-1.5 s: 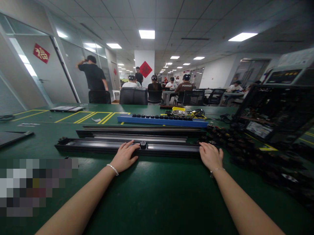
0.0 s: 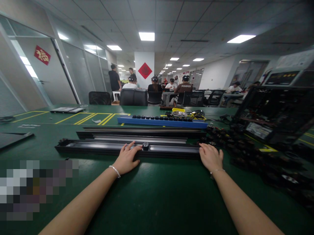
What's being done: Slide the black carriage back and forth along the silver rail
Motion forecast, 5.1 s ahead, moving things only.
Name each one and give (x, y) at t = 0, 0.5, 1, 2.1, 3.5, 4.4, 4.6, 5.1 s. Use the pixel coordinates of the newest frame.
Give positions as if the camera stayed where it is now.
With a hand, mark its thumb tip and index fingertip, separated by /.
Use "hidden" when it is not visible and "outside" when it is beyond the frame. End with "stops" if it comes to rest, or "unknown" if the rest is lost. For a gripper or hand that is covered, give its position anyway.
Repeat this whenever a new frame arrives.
black wheeled carriage: (146, 146) (147, 146) (148, 147) (151, 147) (156, 147) (158, 147) (159, 147) (161, 148)
right hand: (202, 148)/(199, 145) (181, 153)/(178, 145) (160, 159)/(155, 149) (159, 157)/(153, 150) (161, 156)/(158, 150) (163, 156)/(160, 150) (164, 155)/(161, 150) (166, 155)/(163, 151)

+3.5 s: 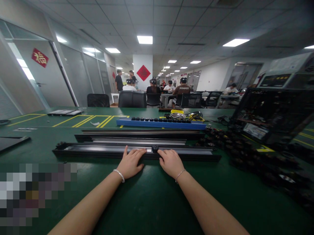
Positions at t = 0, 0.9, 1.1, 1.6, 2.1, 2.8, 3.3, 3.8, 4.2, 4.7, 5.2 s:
black wheeled carriage: (155, 149) (157, 149) (159, 149) (160, 150) (162, 149) (164, 149) (166, 149) (167, 149) (168, 150) (170, 150) (172, 150)
right hand: (161, 158)/(158, 152) (163, 158)/(160, 152) (163, 157)/(160, 152) (165, 157)/(162, 153) (167, 156)/(164, 153) (168, 155)/(166, 154) (170, 154)/(169, 156) (171, 152)/(171, 156) (172, 152)/(172, 156) (174, 152)/(174, 156) (175, 152)/(176, 157)

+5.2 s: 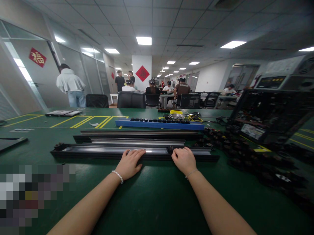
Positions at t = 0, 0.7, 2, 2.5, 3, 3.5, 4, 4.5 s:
black wheeled carriage: (171, 150) (172, 150) (177, 150) (179, 150) (180, 150) (180, 150) (182, 150) (184, 150)
right hand: (175, 152)/(175, 157) (177, 152)/(177, 157) (181, 151)/(180, 155) (177, 150)/(180, 148) (176, 150)/(178, 148) (178, 150)/(179, 148) (180, 149)/(181, 148) (182, 150)/(183, 148)

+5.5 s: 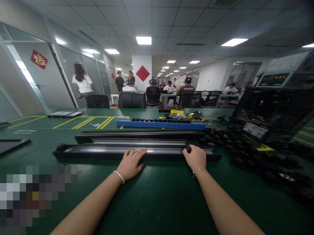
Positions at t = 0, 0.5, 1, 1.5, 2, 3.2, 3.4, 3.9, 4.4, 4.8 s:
black wheeled carriage: (188, 149) (190, 149) (191, 150) (192, 149) (193, 149) (195, 149) (197, 149) (200, 148) (202, 149) (205, 148)
right hand: (186, 149)/(188, 152) (188, 150)/(189, 152) (189, 149)/(190, 153) (189, 149)/(191, 153) (190, 149)/(192, 153) (192, 149)/(195, 147) (193, 149)/(197, 146) (196, 149)/(200, 146) (199, 149)/(203, 146) (202, 149)/(206, 146)

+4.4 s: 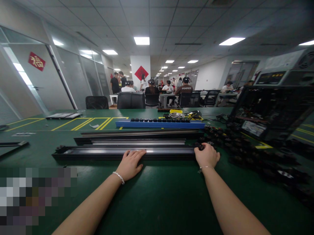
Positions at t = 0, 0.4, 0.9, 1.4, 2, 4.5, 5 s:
black wheeled carriage: (202, 148) (205, 147) (210, 148) (212, 148) (218, 148) hidden hidden
right hand: (199, 148)/(202, 145) (201, 148)/(205, 145) (205, 148)/(209, 146) (208, 148)/(212, 145) (213, 148)/(218, 145) (204, 148)/(200, 145) (205, 148)/(200, 145)

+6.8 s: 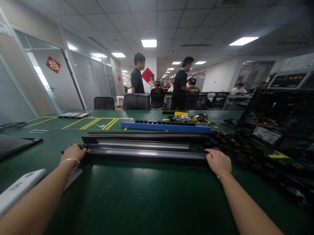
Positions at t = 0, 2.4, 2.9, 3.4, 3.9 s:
black wheeled carriage: (81, 148) (91, 148) (91, 148) (93, 148) (95, 148)
left hand: (87, 148)/(82, 147) (94, 149)/(86, 152) (95, 148)/(87, 151) (99, 148)/(91, 151) (101, 147)/(94, 150)

